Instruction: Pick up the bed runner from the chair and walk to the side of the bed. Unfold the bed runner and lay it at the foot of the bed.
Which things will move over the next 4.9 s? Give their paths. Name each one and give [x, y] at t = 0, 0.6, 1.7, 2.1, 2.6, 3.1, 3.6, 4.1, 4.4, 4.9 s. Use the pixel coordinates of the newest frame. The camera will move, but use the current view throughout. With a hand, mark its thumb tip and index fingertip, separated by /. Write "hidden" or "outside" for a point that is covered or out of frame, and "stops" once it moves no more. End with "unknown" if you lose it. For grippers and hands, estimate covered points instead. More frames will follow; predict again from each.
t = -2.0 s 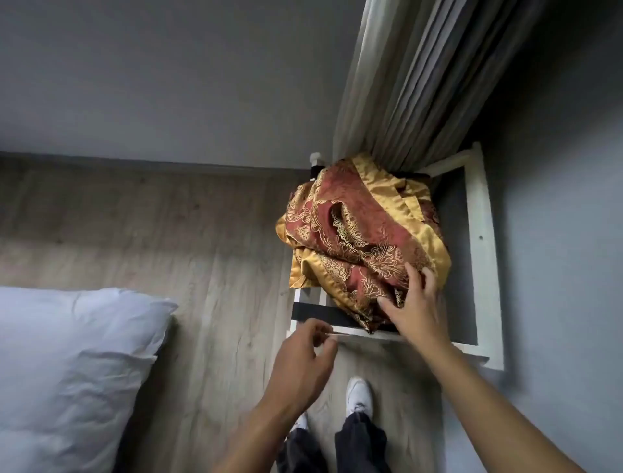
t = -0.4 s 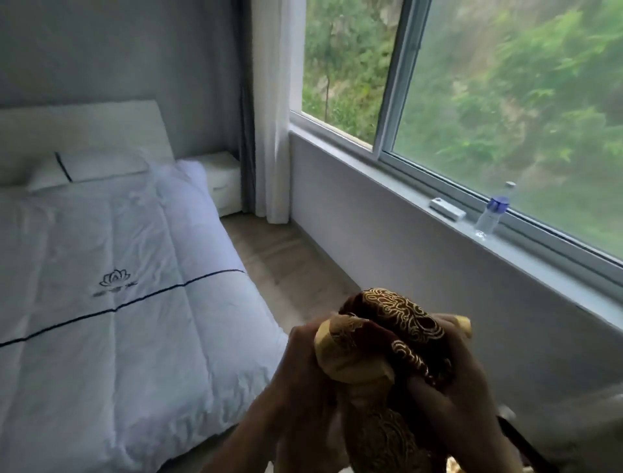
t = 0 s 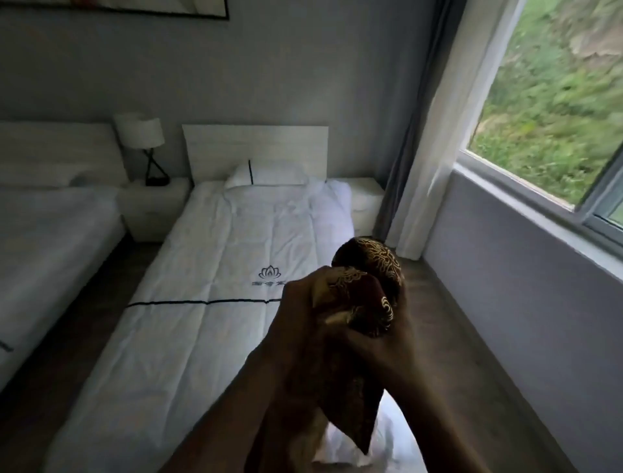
red and gold patterned bed runner: hidden [250, 283] [245, 341] [248, 328] [261, 347] [230, 342] [151, 351] [172, 359] [182, 352] [182, 358]

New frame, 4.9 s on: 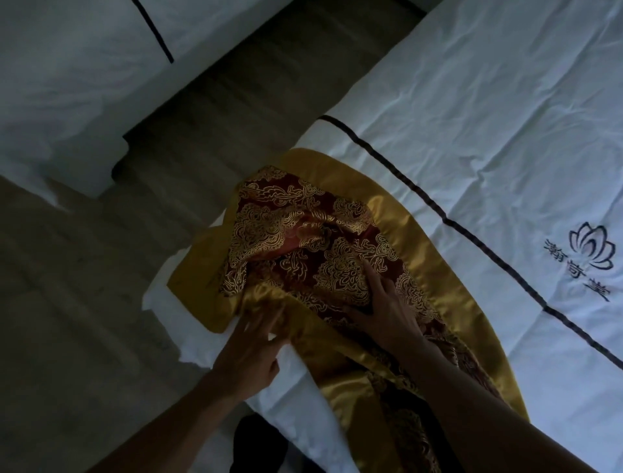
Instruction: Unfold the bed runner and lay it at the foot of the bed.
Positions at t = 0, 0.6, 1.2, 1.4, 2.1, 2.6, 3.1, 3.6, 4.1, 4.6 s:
red and gold patterned bed runner: [370, 327] [358, 312] [325, 297] [315, 295] [332, 292] [327, 312] [337, 319] [383, 323] [377, 330] [412, 344]
left hand: [273, 369]/[288, 341] [225, 275]/[205, 265] [220, 287]/[208, 276] [195, 270]/[195, 268] [255, 294]/[233, 276] [215, 317]/[213, 299] [299, 357]/[265, 311] [311, 358]/[291, 311] [423, 452]/[449, 409] outside/[534, 430]
right hand: [342, 309]/[367, 257] [339, 305]/[368, 257] [272, 232]/[292, 194] [285, 218]/[286, 212] [296, 270]/[317, 234] [335, 279]/[353, 244] [375, 323]/[388, 276] [429, 278]/[458, 239] [475, 440]/[518, 415] [514, 459]/[529, 425]

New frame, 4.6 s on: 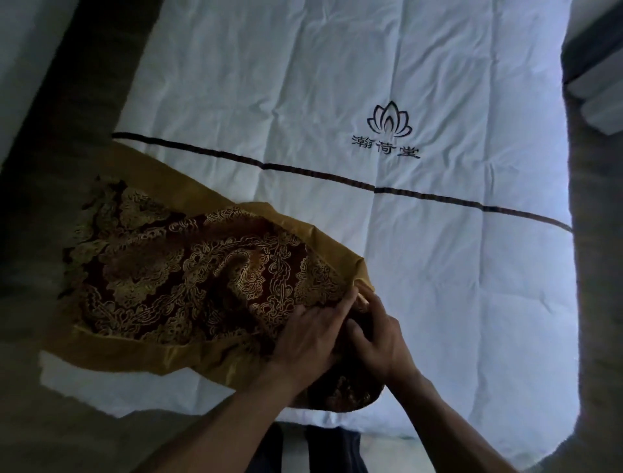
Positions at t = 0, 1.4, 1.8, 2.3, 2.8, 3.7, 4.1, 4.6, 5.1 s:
red and gold patterned bed runner: [234, 283] [262, 268] [273, 273] [278, 271] [298, 282] [305, 288] [327, 283] [325, 287] [337, 306]
left hand: [346, 345]/[352, 289] [342, 309]/[343, 286] [325, 332]/[326, 307] [324, 306]/[325, 266] [347, 307]/[336, 261] [342, 335]/[355, 306] [344, 333]/[354, 311] [324, 364]/[323, 325] [330, 379]/[322, 370]
right hand: [347, 319]/[352, 287] [442, 287]/[481, 254] [353, 334]/[410, 310] [339, 316]/[361, 300] [509, 373]/[513, 367] [429, 372]/[419, 359] [467, 350]/[474, 342] [404, 345]/[407, 328] [506, 393]/[519, 394]

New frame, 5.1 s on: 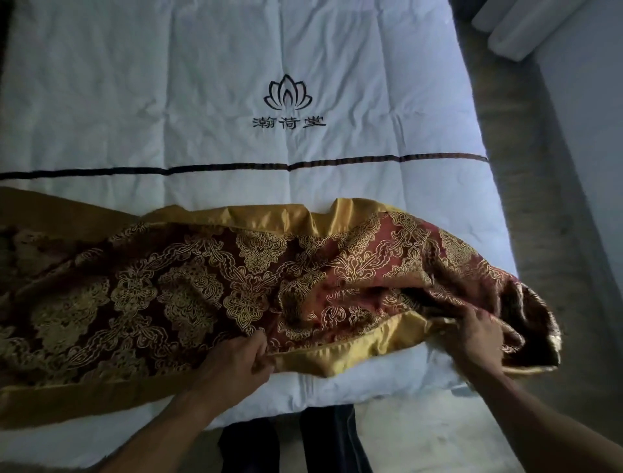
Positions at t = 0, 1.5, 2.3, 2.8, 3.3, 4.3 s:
red and gold patterned bed runner: [268, 293] [192, 320] [121, 309] [109, 312] [150, 307] [212, 299]
left hand: [270, 366]/[257, 360] [151, 392]/[126, 359] [58, 347]/[6, 342] [54, 357]/outside [147, 338]/[120, 315] [239, 397]/[233, 390]
right hand: [447, 328]/[461, 325] [201, 238]/[200, 201] [57, 288]/[50, 244] [63, 284]/[46, 253] [123, 287]/[111, 261] [275, 226]/[282, 198]

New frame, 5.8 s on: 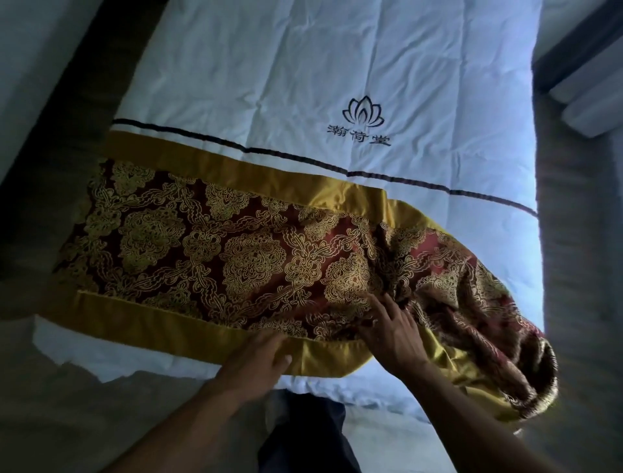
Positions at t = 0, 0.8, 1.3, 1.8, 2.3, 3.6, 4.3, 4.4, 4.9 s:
red and gold patterned bed runner: [297, 268] [334, 275] [362, 291] [368, 292] [361, 290] [375, 289] [411, 284] [408, 284] [387, 285]
left hand: [291, 352]/[288, 330] [365, 387]/[371, 360] [386, 374]/[376, 380] [425, 374]/[424, 344] [426, 365]/[427, 333] [427, 341]/[431, 324] [446, 320]/[450, 314] [448, 319]/[452, 308] [441, 354]/[442, 341]
right hand: [360, 328]/[369, 292] [463, 391]/[454, 351] [536, 440]/[534, 419] [482, 352]/[483, 333] [494, 341]/[494, 327] [498, 338]/[519, 327] [609, 256]/[606, 249] [573, 244]/[587, 227] [532, 354]/[550, 350]

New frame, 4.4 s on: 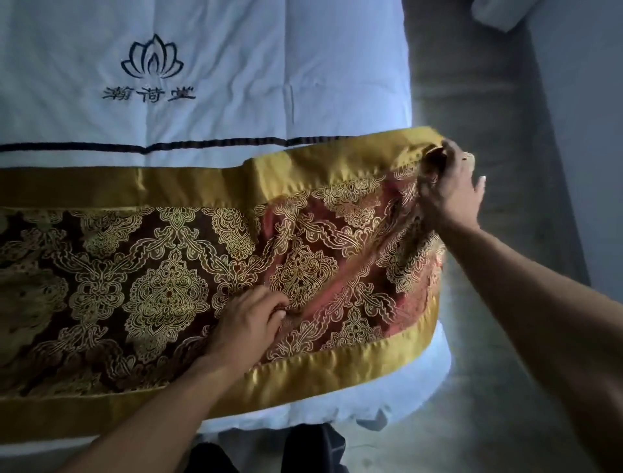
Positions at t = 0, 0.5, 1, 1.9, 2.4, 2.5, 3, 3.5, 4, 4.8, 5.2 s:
red and gold patterned bed runner: [209, 288] [201, 291] [218, 294] [254, 299] [270, 296] [270, 292] [264, 291] [272, 282] [281, 284] [277, 277] [242, 291]
left hand: [282, 316]/[288, 300] [277, 363]/[277, 346] [286, 367]/[289, 341] [309, 376]/[318, 336] [316, 364]/[322, 328] [316, 364]/[323, 328] [316, 325]/[323, 283] [322, 314]/[329, 279] [326, 313]/[332, 276] [325, 311]/[332, 275] [323, 328]/[330, 287]
right hand: [426, 179]/[442, 151] [403, 328]/[427, 316] [417, 339]/[434, 326] [465, 350]/[473, 363] [474, 388]/[475, 368] [455, 401]/[457, 393] [404, 292]/[424, 284] [421, 216]/[421, 201] [426, 244]/[429, 244] [376, 274]/[398, 246] [403, 293]/[431, 281]

